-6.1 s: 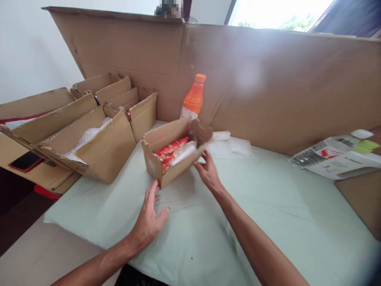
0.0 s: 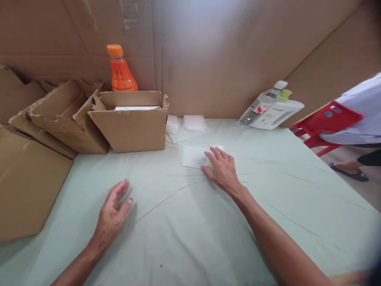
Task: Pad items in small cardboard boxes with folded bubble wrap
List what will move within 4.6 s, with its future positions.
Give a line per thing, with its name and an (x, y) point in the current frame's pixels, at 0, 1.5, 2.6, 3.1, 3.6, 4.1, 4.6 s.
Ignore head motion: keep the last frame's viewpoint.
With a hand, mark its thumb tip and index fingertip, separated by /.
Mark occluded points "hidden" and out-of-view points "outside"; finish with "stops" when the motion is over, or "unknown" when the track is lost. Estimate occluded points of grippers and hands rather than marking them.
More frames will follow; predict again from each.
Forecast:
long bubble wrap strip: (199, 156) (161, 231) (150, 216) (146, 214) (145, 221) (144, 249) (169, 213)
left hand: (129, 190)/(121, 176) (139, 210)/(133, 189) (143, 241)/(143, 212) (144, 237)/(149, 213) (138, 225)/(134, 201) (149, 235)/(142, 200) (121, 119)/(126, 109)
right hand: (198, 165)/(196, 155) (212, 236)/(195, 233) (165, 239)/(159, 237) (164, 232)/(155, 226) (161, 227)/(154, 221) (158, 239)/(157, 218) (170, 205)/(172, 209)

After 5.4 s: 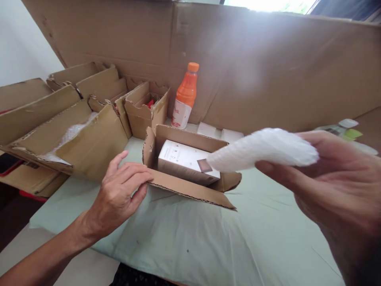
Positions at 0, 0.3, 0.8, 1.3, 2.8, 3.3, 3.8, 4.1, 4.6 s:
cardboard box with white carton: (189, 165) (185, 164) (180, 162) (184, 164) (114, 145) (116, 141) stops
long bubble wrap strip: (262, 149) (168, 136) (158, 144) (157, 148) (93, 157) (93, 157) (93, 157) (93, 157) hidden
left hand: (144, 178)/(152, 179) (147, 179)/(153, 179) (147, 177)/(153, 177) (147, 177)/(154, 173) (129, 202)/(115, 183) (130, 196)/(119, 178) (126, 195)/(122, 178) (130, 196)/(127, 180) (128, 197)/(131, 186)
right hand: (242, 154)/(253, 142) (172, 135)/(174, 133) (173, 137)/(159, 139) (168, 143)/(157, 142) (147, 174)/(143, 158) (141, 176)/(142, 162) (142, 189)/(139, 177) (128, 167)/(122, 169) (93, 152)/(93, 156)

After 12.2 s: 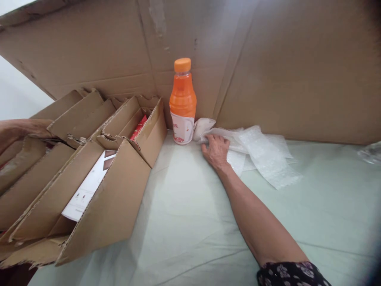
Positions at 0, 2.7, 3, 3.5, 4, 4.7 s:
folded bubble wrap pad: hidden (184, 102) (225, 130) stops
right hand: (204, 144)/(205, 138) (229, 157)/(223, 150) (250, 197)/(244, 188) (250, 199)/(244, 192) (221, 158)/(219, 143) (105, 181)/(103, 181)

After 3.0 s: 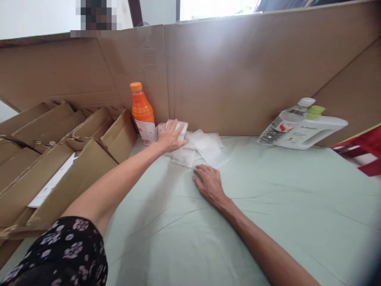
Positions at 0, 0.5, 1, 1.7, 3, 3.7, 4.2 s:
cardboard box with white carton: (63, 183) (63, 183) (63, 183) (52, 187) (189, 178) (192, 168) (188, 167)
left hand: (179, 145)/(176, 135) (172, 164)/(170, 151) (161, 192)/(160, 181) (134, 249)/(139, 230) (159, 203)/(155, 189) (157, 191)/(154, 182) (156, 191)/(153, 180)
right hand: (195, 175)/(192, 170) (196, 177)/(193, 173) (175, 150)/(174, 139) (76, 168)/(74, 169) (223, 188)/(213, 191) (185, 129)/(188, 122) (239, 161)/(243, 159)

